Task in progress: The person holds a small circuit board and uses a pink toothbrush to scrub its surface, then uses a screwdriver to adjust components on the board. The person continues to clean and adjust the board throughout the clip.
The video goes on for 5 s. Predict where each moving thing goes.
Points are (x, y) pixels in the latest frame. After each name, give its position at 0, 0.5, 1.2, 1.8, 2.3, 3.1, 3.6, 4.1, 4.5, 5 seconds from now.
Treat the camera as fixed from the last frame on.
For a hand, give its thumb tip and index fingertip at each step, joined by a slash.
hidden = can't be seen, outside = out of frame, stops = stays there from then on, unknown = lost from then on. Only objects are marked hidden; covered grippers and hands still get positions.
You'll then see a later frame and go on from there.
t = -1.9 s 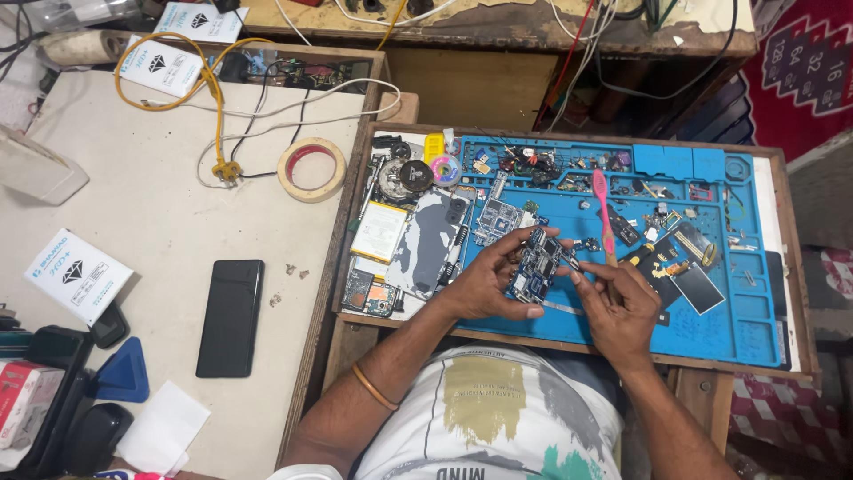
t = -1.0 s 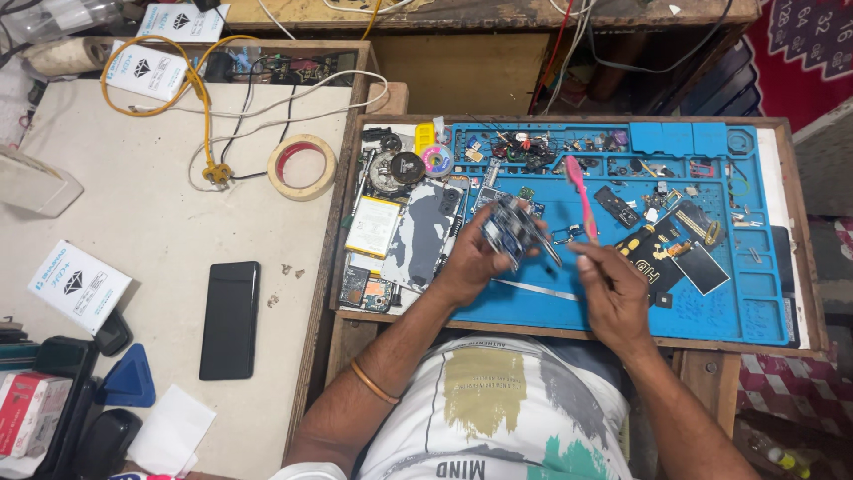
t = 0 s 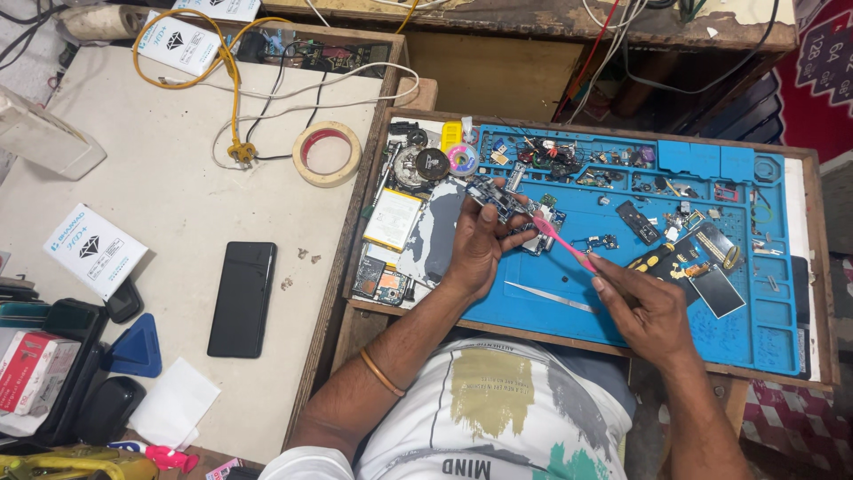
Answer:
small blue circuit board: (498, 203) (497, 201) (500, 201) (488, 196) (501, 202) (531, 223) (529, 219) (540, 220) (552, 250) (535, 229)
pink toothbrush: (570, 248) (572, 248) (566, 248) (569, 247) (575, 247) (589, 232) (587, 234) (557, 263) (571, 249) (554, 253)
left hand: (487, 210)/(500, 184) (481, 206)/(501, 182) (494, 210)/(511, 187) (478, 208)/(499, 181) (469, 207)/(521, 182) (492, 207)/(570, 224) (488, 211)/(551, 217) (537, 264)/(547, 195) (543, 293)/(560, 211) (534, 268)/(542, 194)
right hand: (597, 285)/(599, 254) (595, 282)/(596, 252) (589, 280)/(586, 252) (592, 283)/(590, 252) (588, 283)/(589, 252) (595, 272)/(603, 242) (591, 276)/(600, 244) (573, 300)/(572, 269) (584, 287)/(575, 259) (569, 293)/(561, 262)

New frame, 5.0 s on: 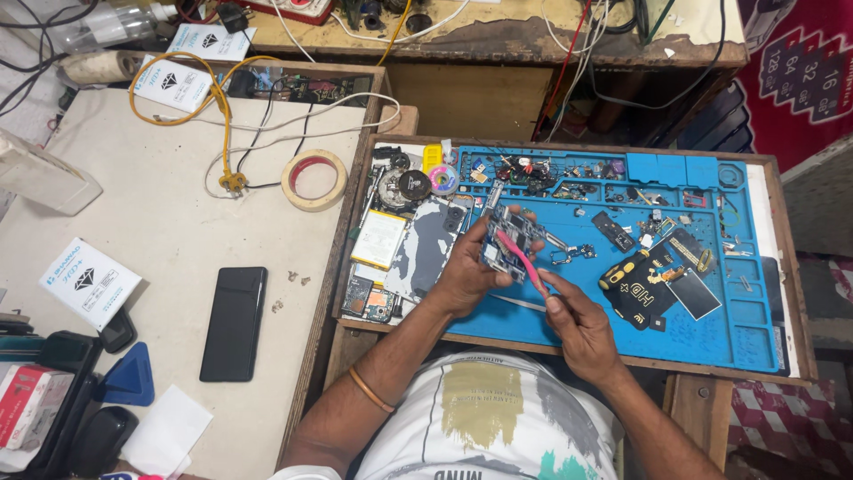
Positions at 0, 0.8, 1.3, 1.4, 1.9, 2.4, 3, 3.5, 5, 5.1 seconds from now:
small blue circuit board: (512, 244) (500, 232) (505, 240) (506, 242) (496, 228) (515, 240) (523, 253) (518, 251) (527, 270) (533, 279)
pink toothbrush: (528, 265) (527, 262) (546, 247) (545, 247) (522, 260) (526, 265) (532, 260) (531, 264) (573, 256) (583, 249)
left hand: (511, 281)/(517, 210) (491, 262)/(506, 201) (497, 271)/(521, 211) (501, 273)/(521, 213) (498, 264)/(496, 197) (520, 284)/(519, 210) (528, 300)/(525, 217) (523, 300)/(515, 218) (528, 321)/(536, 238) (530, 326)/(540, 247)
right hand: (551, 304)/(541, 275) (545, 303)/(544, 271) (557, 290)/(565, 255) (556, 289)/(563, 254) (539, 307)/(539, 273) (549, 308)/(540, 276) (556, 302)/(546, 271) (558, 300)/(551, 272) (604, 290)/(606, 263) (609, 285)/(610, 259)

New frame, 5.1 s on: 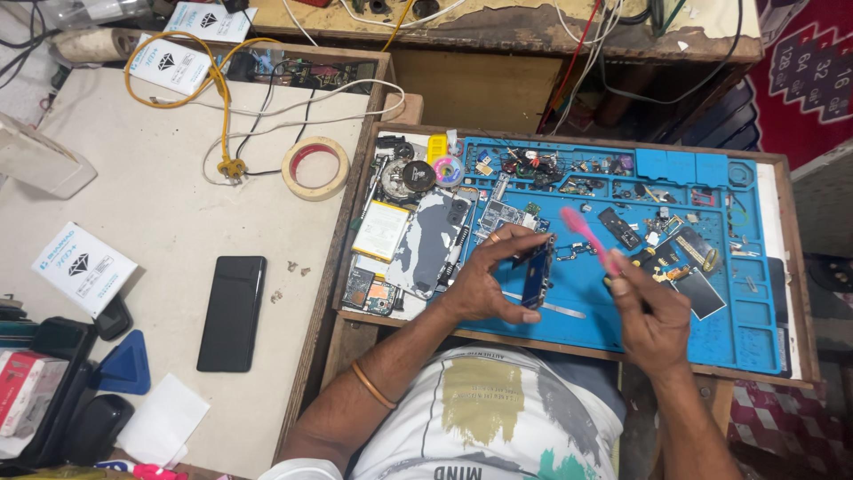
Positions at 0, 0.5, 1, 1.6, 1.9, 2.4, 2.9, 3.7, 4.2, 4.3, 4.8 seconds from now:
small blue circuit board: (538, 273) (512, 225) (544, 263) (552, 257) (556, 257) (556, 260) (553, 256) (549, 261) stops
pink toothbrush: (596, 245) (601, 216) (570, 214) stops
left hand: (535, 321)/(547, 241) (480, 223)/(534, 212) (531, 251)/(540, 217) (545, 275)/(539, 227) (551, 290)/(539, 224) (547, 294)/(532, 232) (546, 292)/(528, 230) (546, 297)/(534, 235) stops
right hand: (615, 281)/(617, 255) (594, 279)/(586, 257) (567, 291)/(553, 303) (579, 280)/(563, 294) (589, 276)/(573, 292) (593, 277)/(575, 291) (593, 277)/(571, 288) (589, 277)/(574, 292) stops

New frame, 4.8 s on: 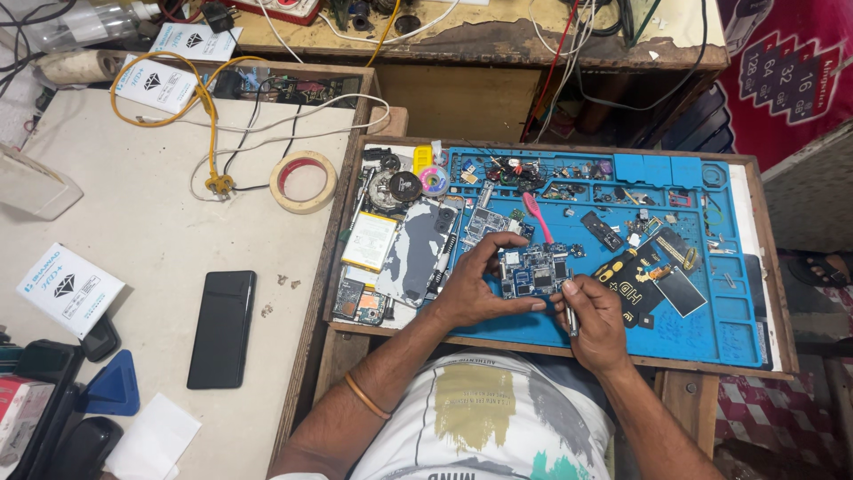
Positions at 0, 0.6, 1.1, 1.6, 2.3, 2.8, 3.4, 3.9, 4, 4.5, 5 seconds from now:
small blue circuit board: (533, 271) (537, 266) (538, 266) (538, 267) (534, 270) (534, 271) (539, 266) (535, 257) (533, 254) stops
left hand: (536, 308)/(523, 245) (534, 303)/(514, 240) (535, 307)/(514, 244) (535, 306)/(513, 244) (539, 310)/(519, 246) (538, 309)/(519, 245) (537, 310)/(515, 242) (535, 295)/(509, 233) (532, 292)/(505, 232) (534, 290)/(505, 232) (532, 289)/(498, 232)

